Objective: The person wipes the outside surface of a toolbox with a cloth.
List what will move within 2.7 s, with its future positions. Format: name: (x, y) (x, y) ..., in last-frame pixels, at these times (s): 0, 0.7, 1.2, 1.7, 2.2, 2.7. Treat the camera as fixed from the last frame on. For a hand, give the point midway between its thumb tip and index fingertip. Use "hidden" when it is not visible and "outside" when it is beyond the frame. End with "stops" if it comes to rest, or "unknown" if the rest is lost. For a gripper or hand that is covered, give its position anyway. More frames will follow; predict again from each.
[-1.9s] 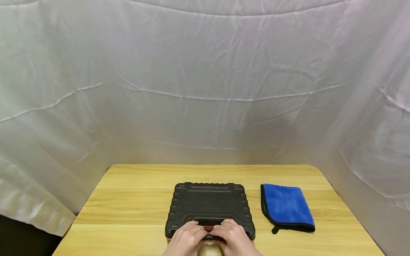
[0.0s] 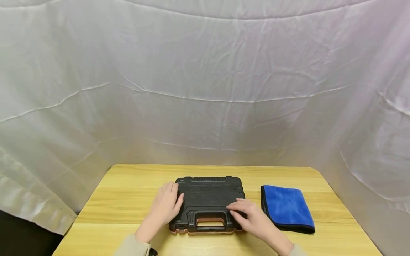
folded blue cloth with black trim: (287, 208) (287, 208) (286, 207) (285, 206) (284, 202) (261, 179)
right hand: (229, 210) (269, 201) (280, 212) (282, 209) (282, 200) (262, 180)

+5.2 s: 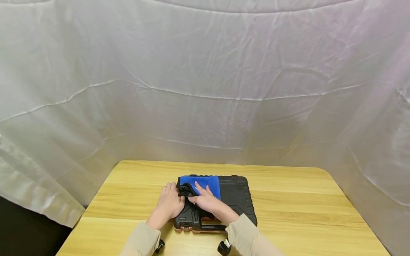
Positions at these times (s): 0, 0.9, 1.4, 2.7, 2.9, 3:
folded blue cloth with black trim: (200, 191) (202, 207) (204, 210) (210, 188) (211, 184) (211, 183)
right hand: (192, 189) (193, 218) (201, 224) (213, 196) (212, 193) (212, 191)

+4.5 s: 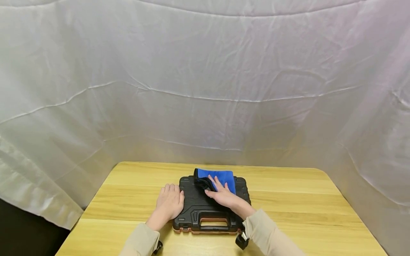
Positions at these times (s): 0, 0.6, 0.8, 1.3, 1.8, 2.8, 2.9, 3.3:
folded blue cloth with black trim: (215, 183) (211, 190) (209, 195) (206, 203) (206, 208) (212, 202) (212, 200) (214, 190)
right hand: (208, 183) (204, 191) (201, 197) (197, 218) (203, 224) (217, 214) (216, 211) (216, 196)

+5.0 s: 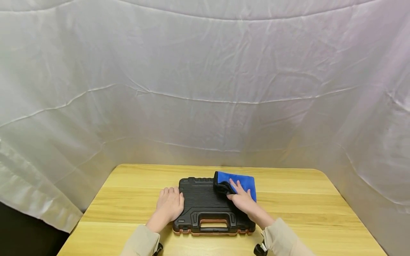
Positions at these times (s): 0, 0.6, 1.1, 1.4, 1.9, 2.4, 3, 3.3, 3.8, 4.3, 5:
folded blue cloth with black trim: (235, 187) (236, 200) (238, 207) (236, 211) (220, 216) (197, 220) (200, 223) (204, 223) (214, 225) (224, 225) (234, 224)
right hand: (231, 187) (230, 202) (229, 211) (223, 215) (207, 226) (184, 230) (193, 238) (201, 240) (210, 244) (218, 249) (238, 242)

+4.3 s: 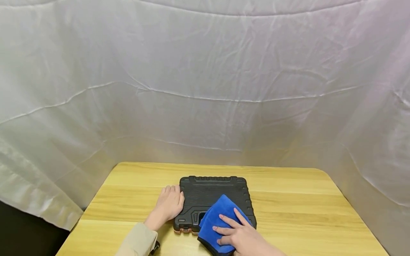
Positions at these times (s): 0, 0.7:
folded blue cloth with black trim: (224, 225) (234, 224)
right hand: (218, 249) (238, 242)

